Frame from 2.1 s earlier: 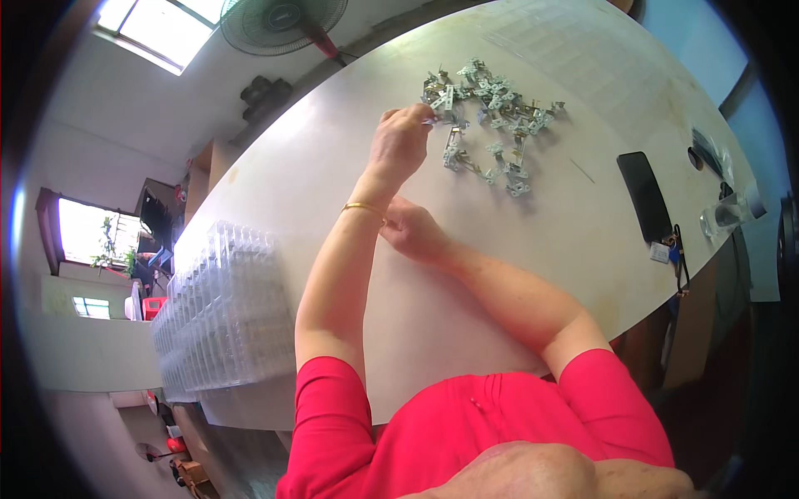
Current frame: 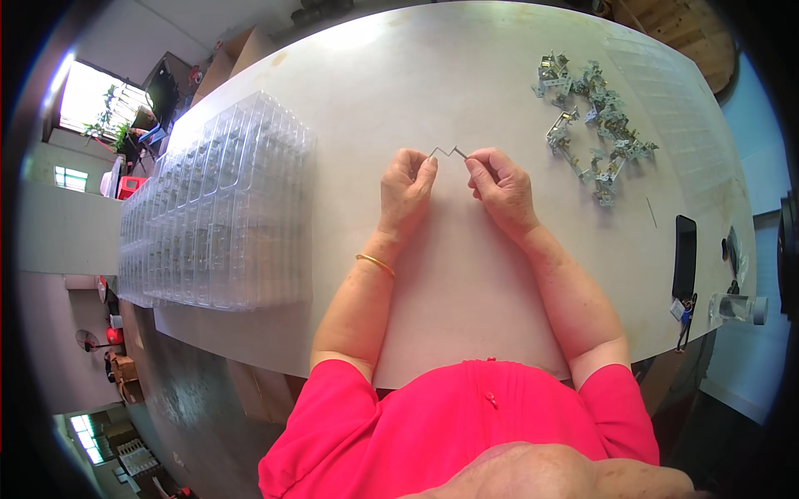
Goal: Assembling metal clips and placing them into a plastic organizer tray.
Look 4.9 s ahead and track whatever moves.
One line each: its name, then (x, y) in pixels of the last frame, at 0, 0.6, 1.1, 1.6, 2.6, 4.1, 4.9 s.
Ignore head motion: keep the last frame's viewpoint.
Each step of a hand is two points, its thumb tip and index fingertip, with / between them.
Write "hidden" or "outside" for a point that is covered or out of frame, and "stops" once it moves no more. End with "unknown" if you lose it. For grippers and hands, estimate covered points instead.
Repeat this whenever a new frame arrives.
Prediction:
bent metal clip: (441, 152) (450, 156) (468, 170) (443, 148) (463, 175) (448, 155) (441, 158)
left hand: (433, 158)/(427, 165) (440, 162)/(434, 168) (462, 175)/(454, 175) (431, 155)/(430, 162) (457, 179)/(452, 182) (431, 160)/(431, 139) (434, 161)/(436, 163)

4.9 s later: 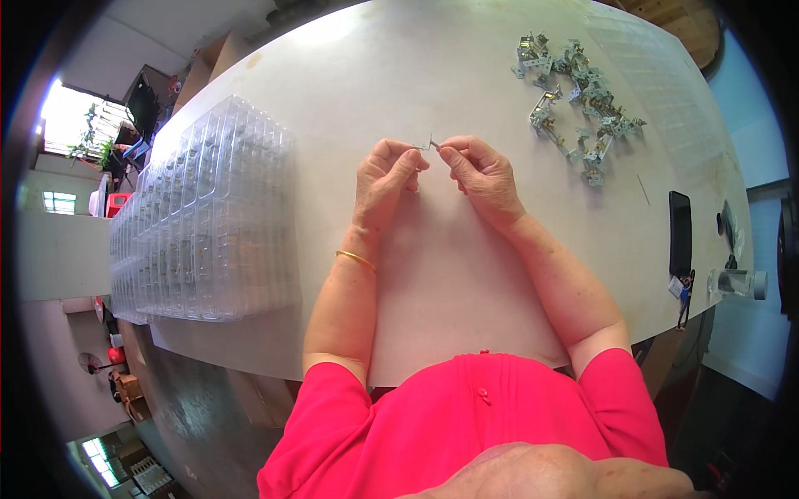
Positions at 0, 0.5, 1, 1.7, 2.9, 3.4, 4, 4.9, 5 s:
bent metal clip: (421, 147) (431, 153) (440, 160) (423, 151) (428, 162) (443, 151) (430, 137) (461, 151) (461, 146)
thin metal pin: (436, 146) (431, 149) (444, 139) (437, 147) (444, 142) (455, 130) (439, 140) (473, 124) (473, 123)
left hand: (413, 151)/(415, 153) (421, 156)/(415, 158) (433, 165)/(426, 167) (410, 152)/(410, 158) (434, 162)/(425, 158) (428, 164)/(437, 158) (423, 157)/(416, 140) (447, 164)/(451, 158) (447, 163)/(449, 153)
right hand: (444, 152)/(441, 152) (448, 155)/(440, 148) (448, 148)/(448, 141) (445, 153)/(443, 152) (451, 147)/(446, 146) (465, 134)/(458, 130) (452, 151)/(448, 142) (477, 133)/(469, 131) (477, 132)/(470, 131)

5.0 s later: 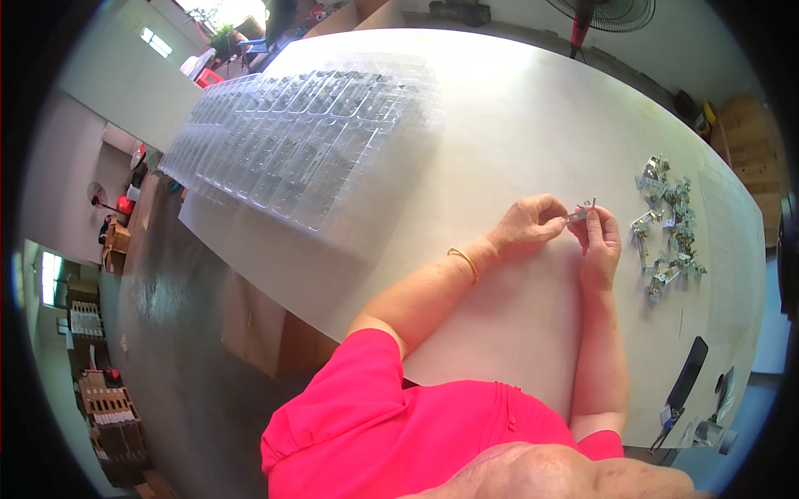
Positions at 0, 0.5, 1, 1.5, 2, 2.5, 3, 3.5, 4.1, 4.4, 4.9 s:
bent metal clip: (576, 216) (572, 203) (460, 146) (342, 144) (333, 156) hidden hidden hidden hidden hidden hidden
bent metal clip: (642, 249) (642, 249) (642, 249) (642, 249) (642, 249) (642, 249) (642, 249) (639, 249) (634, 194) (561, 172) (542, 193)
thin metal pin: (593, 203) (605, 202) (600, 201) (592, 199) (571, 201) (549, 204) (527, 209) (522, 208) (551, 201) (565, 198) (563, 198)
left hand: (560, 223)/(563, 216) (560, 213)/(558, 204) (449, 169)/(445, 154) (336, 158)/(329, 154) (342, 166)/(333, 160) (467, 175)/(465, 165) (631, 237)/(635, 235) (636, 242)/(639, 246) (632, 183)/(635, 186) (558, 164)/(559, 164) (542, 205)/(538, 190)

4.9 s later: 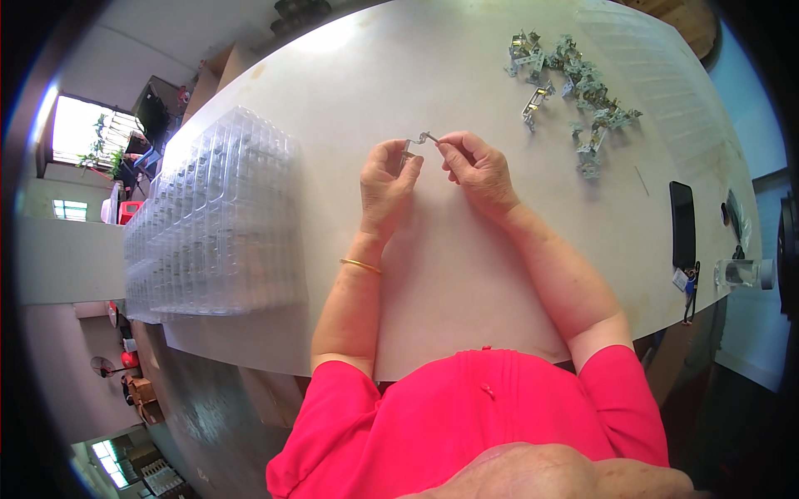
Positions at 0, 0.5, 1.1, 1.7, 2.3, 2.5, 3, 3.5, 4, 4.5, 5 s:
bent metal clip: (411, 147) (420, 151) (448, 159) (419, 139) (417, 145) (426, 151) (437, 168) (427, 156) (431, 141) (409, 152) (409, 149)
thin metal pin: (432, 138) (430, 142) (453, 135) (440, 138) (441, 141) (440, 142) (446, 147) (437, 146) (458, 129) (438, 146) (430, 148)
left hand: (418, 157)/(408, 145) (420, 163)/(414, 147) (441, 171)/(439, 157) (423, 154)/(415, 145) (422, 161)/(413, 146) (426, 164)/(420, 147) (440, 175)/(442, 157) (432, 166)/(427, 150) (414, 156)/(412, 132) (394, 148)/(400, 143) (400, 149)/(405, 155)
right hand: (444, 147)/(440, 148) (444, 149)/(440, 141) (456, 145)/(456, 141) (449, 148)/(449, 147) (451, 148)/(453, 144) (450, 149)/(447, 143) (455, 142)/(450, 148) (444, 153)/(441, 154) (466, 130)/(458, 133) (446, 141)/(440, 145) (435, 154)/(431, 152)

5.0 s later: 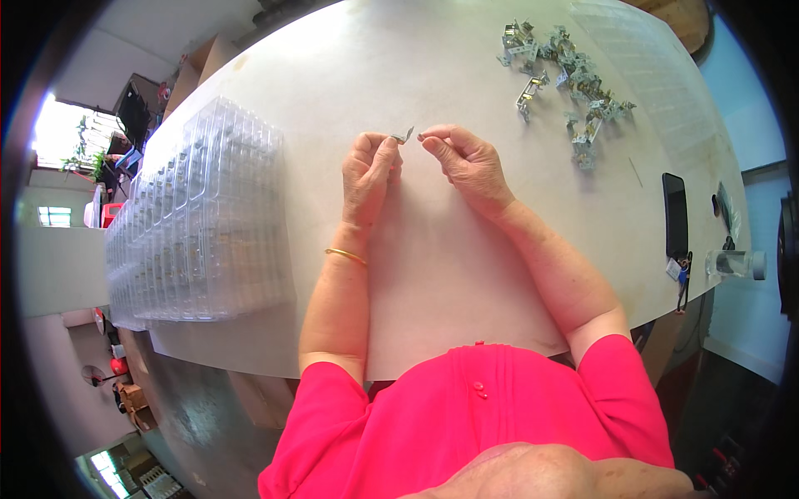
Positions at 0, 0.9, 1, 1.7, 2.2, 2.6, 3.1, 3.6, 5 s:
bent metal clip: (399, 138) (403, 141) (403, 141) (430, 156) (405, 138) (420, 148) (431, 157) (420, 148) (414, 135)
thin metal pin: (422, 137) (418, 140) (418, 140) (429, 131) (419, 136) (417, 137) (426, 131) (435, 124) (419, 141)
left hand: (390, 139)/(395, 145) (394, 140)/(394, 149) (395, 141)/(395, 149) (423, 154)/(417, 158) (389, 138)/(394, 148) (406, 147)/(405, 151) (429, 161)/(420, 159) (414, 157)/(406, 143) (412, 152)/(400, 132)
right hand: (428, 144)/(423, 142) (427, 149)/(427, 149) (427, 149)/(427, 148) (433, 139)/(432, 134) (429, 144)/(427, 143) (437, 145)/(426, 141) (434, 137)/(425, 136) (442, 129)/(435, 129) (435, 149)/(432, 148)

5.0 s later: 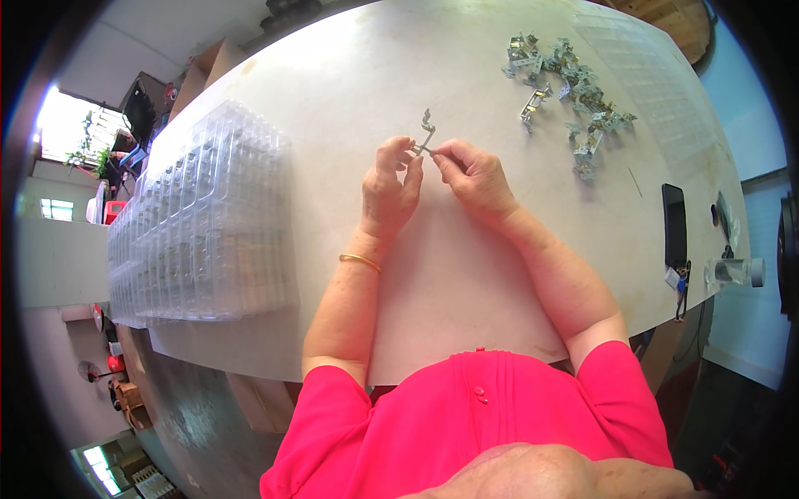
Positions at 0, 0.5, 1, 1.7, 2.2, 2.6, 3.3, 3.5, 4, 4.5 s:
bent metal clip: (421, 143) (444, 149) (448, 148) (280, 113) (213, 142) (221, 141) hidden hidden hidden hidden
thin metal pin: (426, 150) (455, 124) (466, 120) (457, 123) (448, 127) (445, 128) (443, 136) (426, 143) hidden hidden
left hand: (419, 160)/(407, 140) (433, 163)/(428, 143) (441, 161)/(433, 155) (281, 139)/(275, 134) (216, 145)/(210, 151) (221, 148)/(215, 153) (428, 155)/(435, 146) (419, 153)/(427, 143) (411, 152)/(419, 152) (412, 151)/(422, 153)
right hand: (441, 158)/(438, 157) (462, 132)/(455, 130) (472, 129)/(466, 126) (462, 131)/(455, 129) (453, 133)/(447, 133) (451, 134)/(444, 134) (449, 144)/(440, 146) (438, 148)/(428, 152) (436, 156)/(430, 157) (627, 91)/(626, 83)

